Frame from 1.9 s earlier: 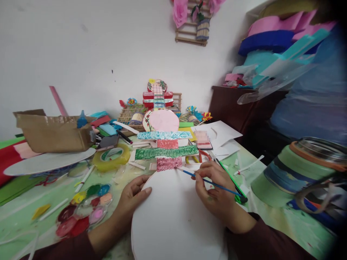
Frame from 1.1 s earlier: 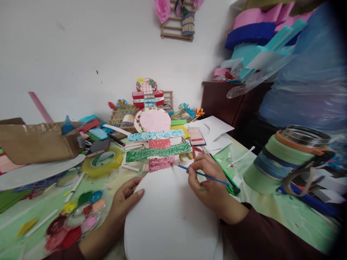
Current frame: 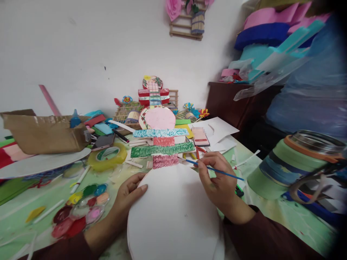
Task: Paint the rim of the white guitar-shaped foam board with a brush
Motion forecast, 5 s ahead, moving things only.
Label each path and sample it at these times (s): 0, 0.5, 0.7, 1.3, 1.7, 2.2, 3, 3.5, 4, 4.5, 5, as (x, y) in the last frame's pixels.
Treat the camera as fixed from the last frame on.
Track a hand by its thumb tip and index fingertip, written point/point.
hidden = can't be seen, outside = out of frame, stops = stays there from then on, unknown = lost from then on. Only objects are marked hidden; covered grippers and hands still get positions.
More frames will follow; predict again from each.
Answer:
thin blue paintbrush: (211, 169) (206, 172) (206, 172) (205, 173) (206, 173) (201, 176) (191, 180) (192, 180) (194, 180) (199, 177) (202, 175)
left hand: (151, 185)/(151, 175) (151, 188)/(151, 179) (151, 189)/(151, 180) (152, 189)/(152, 181) (152, 188)/(152, 180) (153, 188)/(153, 181) (156, 187)/(158, 181) stops
right hand: (201, 163)/(199, 167) (196, 166)/(195, 169) (197, 165)/(194, 169) (195, 166)/(193, 169) (196, 166)/(194, 170) (193, 172)/(189, 173) (185, 176)/(181, 179) (187, 176)/(183, 181) (188, 178)/(185, 182) (192, 173)/(191, 179) (195, 171)/(194, 176)

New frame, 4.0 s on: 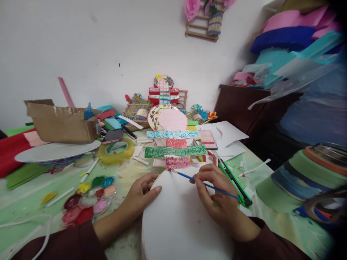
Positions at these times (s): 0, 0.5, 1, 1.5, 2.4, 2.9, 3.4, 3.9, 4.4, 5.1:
thin blue paintbrush: (204, 183) (209, 181) (213, 179) (223, 177) (215, 175) (214, 178) (218, 177) (213, 176) (217, 174) (228, 171)
left hand: (165, 186)/(164, 181) (165, 186)/(163, 180) (165, 185)/(163, 179) (162, 184)/(161, 178) (162, 184)/(160, 176) (164, 185)/(161, 176) (163, 184)/(161, 175) stops
right hand: (198, 180)/(195, 184) (202, 176)/(202, 182) (206, 174)/(205, 179) (213, 169)/(211, 176) (204, 169)/(204, 175) (204, 171)/(204, 177) (206, 171)/(208, 176) (204, 172)/(205, 178) (207, 169)/(210, 176) (216, 165)/(219, 171)

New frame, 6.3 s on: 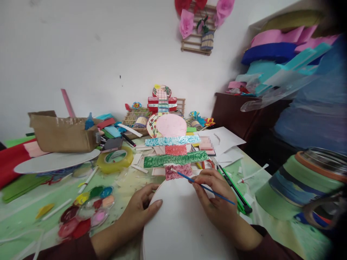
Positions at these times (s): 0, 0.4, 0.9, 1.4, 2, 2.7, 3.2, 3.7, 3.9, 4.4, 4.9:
thin blue paintbrush: (203, 186) (203, 187) (204, 186) (203, 188) (205, 185) (213, 186) (210, 184) (214, 183) (216, 180) (218, 181) (212, 184)
right hand: (197, 182)/(195, 186) (197, 183)/(195, 188) (198, 182)/(196, 187) (195, 184)/(193, 185) (199, 182)/(198, 186) (204, 180)/(202, 187) (203, 179)/(202, 186) (208, 177)/(205, 186) (210, 176)/(209, 184) (211, 177)/(209, 185) (205, 179)/(203, 186)

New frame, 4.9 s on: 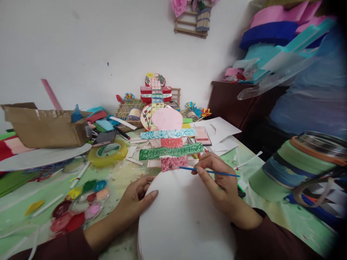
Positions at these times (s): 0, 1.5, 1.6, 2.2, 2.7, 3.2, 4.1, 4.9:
white guitar-shaped foam board: (178, 193) (178, 193) (178, 193) (178, 193) (178, 193) (178, 193) (173, 188) (173, 190)
thin blue paintbrush: (207, 171) (204, 174) (206, 174) (210, 172) (213, 170) (215, 171) (220, 163) (207, 168)
left hand: (161, 190)/(161, 184) (161, 190)/(160, 184) (161, 190)/(160, 184) (160, 190)/(159, 183) (161, 189)/(162, 184) (161, 190)/(160, 184) (152, 184)/(152, 176) (154, 184)/(155, 172)
right hand: (200, 167)/(198, 174) (197, 170)/(196, 177) (198, 170)/(197, 178) (203, 168)/(202, 176) (206, 166)/(204, 175) (207, 166)/(208, 176) (212, 160)/(210, 164) (200, 164)/(203, 170)

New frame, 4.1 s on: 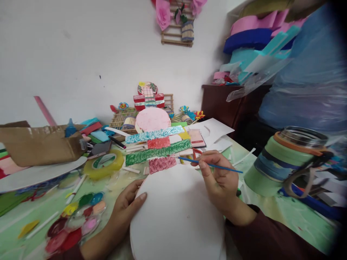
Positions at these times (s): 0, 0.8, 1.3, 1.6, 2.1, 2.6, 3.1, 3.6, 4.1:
thin blue paintbrush: (209, 165) (199, 170) (203, 166) (209, 162) (214, 161) (209, 160) (209, 160) (208, 161) (212, 160)
right hand: (201, 162)/(199, 166) (192, 167)/(195, 172) (196, 164)/(200, 169) (202, 159)/(204, 164) (206, 157)/(207, 162) (203, 158)/(204, 162) (203, 157)/(204, 162) (202, 158)/(203, 162) (205, 157)/(206, 162)

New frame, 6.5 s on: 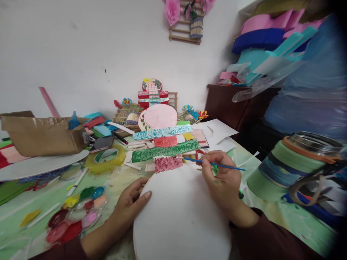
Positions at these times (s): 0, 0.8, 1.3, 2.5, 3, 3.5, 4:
white guitar-shaped foam board: (175, 194) (171, 189) (169, 177) (168, 182) stops
thin blue paintbrush: (213, 163) (211, 164) (234, 158) (246, 177) (182, 176) stops
left hand: (153, 190)/(154, 182) (152, 186)/(152, 175) (146, 181)/(147, 172) (148, 189)/(153, 175) (152, 189)/(155, 177) stops
right hand: (204, 160)/(205, 165) (203, 160)/(204, 165) (227, 155)/(229, 156) (237, 168)/(238, 172) (179, 175)/(174, 176) (181, 174)/(179, 174) (180, 175)/(177, 176)

